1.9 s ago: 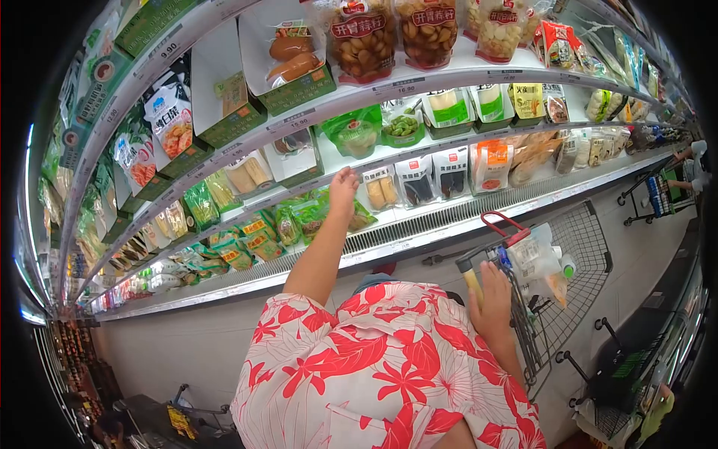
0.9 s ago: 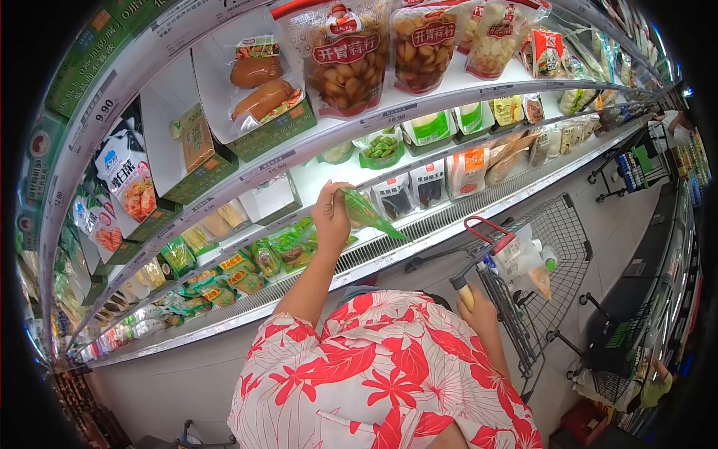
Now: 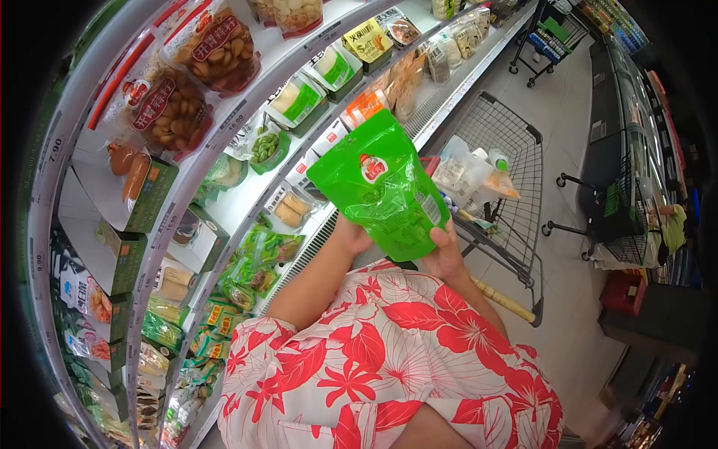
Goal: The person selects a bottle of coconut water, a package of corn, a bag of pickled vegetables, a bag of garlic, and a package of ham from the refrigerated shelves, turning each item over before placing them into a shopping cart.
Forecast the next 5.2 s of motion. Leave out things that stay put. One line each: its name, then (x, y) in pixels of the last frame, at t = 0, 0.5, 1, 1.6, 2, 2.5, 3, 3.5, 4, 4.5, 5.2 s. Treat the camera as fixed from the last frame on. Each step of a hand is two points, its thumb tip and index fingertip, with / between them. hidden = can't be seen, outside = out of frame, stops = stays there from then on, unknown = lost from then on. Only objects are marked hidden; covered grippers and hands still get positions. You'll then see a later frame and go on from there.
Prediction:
green pouch of pickled garlic: (384, 187) (382, 195) (383, 201) (389, 207) (389, 208) (391, 210) stops
left hand: (361, 182)/(394, 175) (369, 219)/(385, 205) (375, 229)/(383, 212) (379, 236)/(387, 217) stops
right hand: (434, 229)/(423, 198) (418, 238)/(411, 216) (421, 224)/(409, 218) stops

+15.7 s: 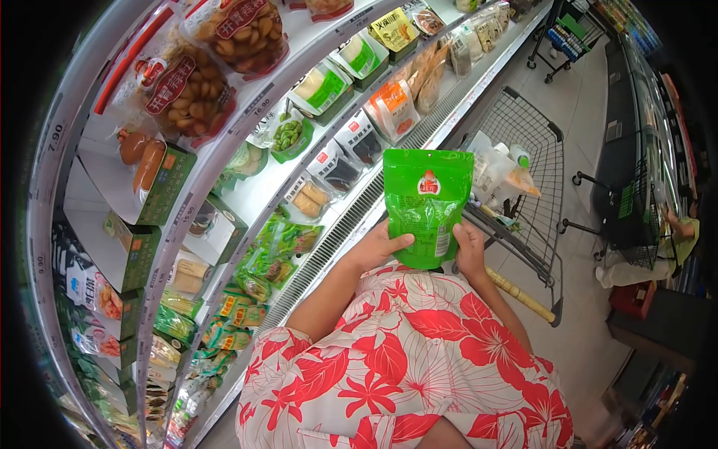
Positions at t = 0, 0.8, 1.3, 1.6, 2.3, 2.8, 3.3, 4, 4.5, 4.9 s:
green pouch of pickled garlic: (426, 207) (426, 206) (426, 206) (426, 206) (426, 206) (427, 207) (427, 207) (432, 206) (471, 222) (459, 197)
right hand: (456, 225)/(443, 222) (455, 226)/(443, 221) (456, 225)/(442, 219) (456, 225)/(443, 220) (455, 226)/(442, 220) (455, 224)/(442, 222) (455, 225)/(442, 221) (465, 224)/(442, 214) (437, 234)/(434, 221) (481, 189)/(464, 182)

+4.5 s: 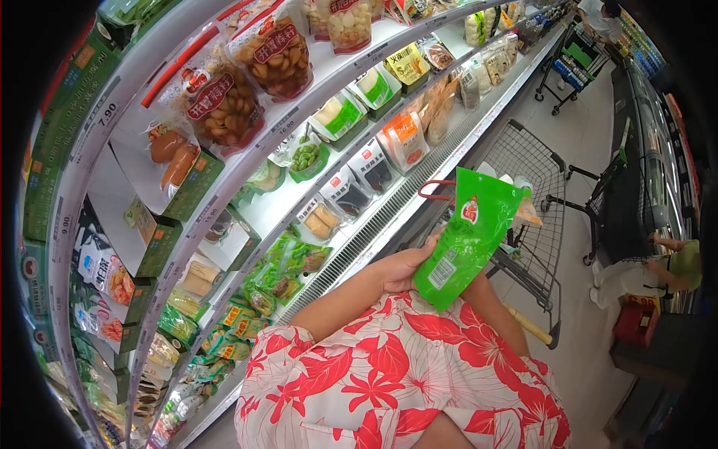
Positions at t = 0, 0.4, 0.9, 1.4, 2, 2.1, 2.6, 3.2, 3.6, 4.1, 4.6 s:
green pouch of pickled garlic: (466, 237) (453, 212) (416, 200) (395, 210) (266, 205) (256, 204) (258, 196) (261, 192) stops
left hand: (431, 235)/(456, 247) (396, 221)/(426, 223) (393, 233)/(407, 220) (372, 234)/(385, 230) (268, 225)/(272, 225) (255, 218)/(258, 215) (256, 211)/(253, 212) (270, 211)/(256, 217) (321, 212)/(299, 212) (485, 240)/(481, 218) (502, 242)/(493, 222)
right hand: (436, 251)/(434, 240) (476, 209)/(461, 203) (447, 237)/(435, 223) (419, 241)/(411, 227) (293, 197)/(291, 200) (277, 191)/(276, 192) (289, 192)/(292, 183) (495, 244)/(497, 232) (505, 280)/(511, 268) (555, 288)/(558, 284) (558, 274)/(557, 274)

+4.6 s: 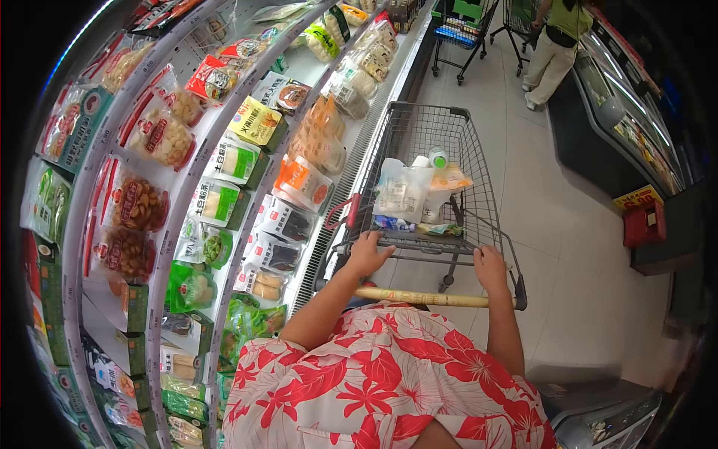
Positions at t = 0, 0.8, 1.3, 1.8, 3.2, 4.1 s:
clear and red pouch of white garlic cloves: (159, 134) (159, 134) (159, 134) (159, 134) (170, 119) (187, 111)
left hand: (392, 249)/(379, 233) (394, 214)/(378, 208) (394, 192)/(379, 187) (337, 143)/(341, 144) (159, 138)/(165, 140) (177, 118)/(172, 115)
right hand: (478, 251)/(480, 250) (294, 272)/(290, 259) (295, 234)/(299, 230) (341, 200)/(322, 187) (356, 194)/(343, 175) (356, 197)/(343, 181)

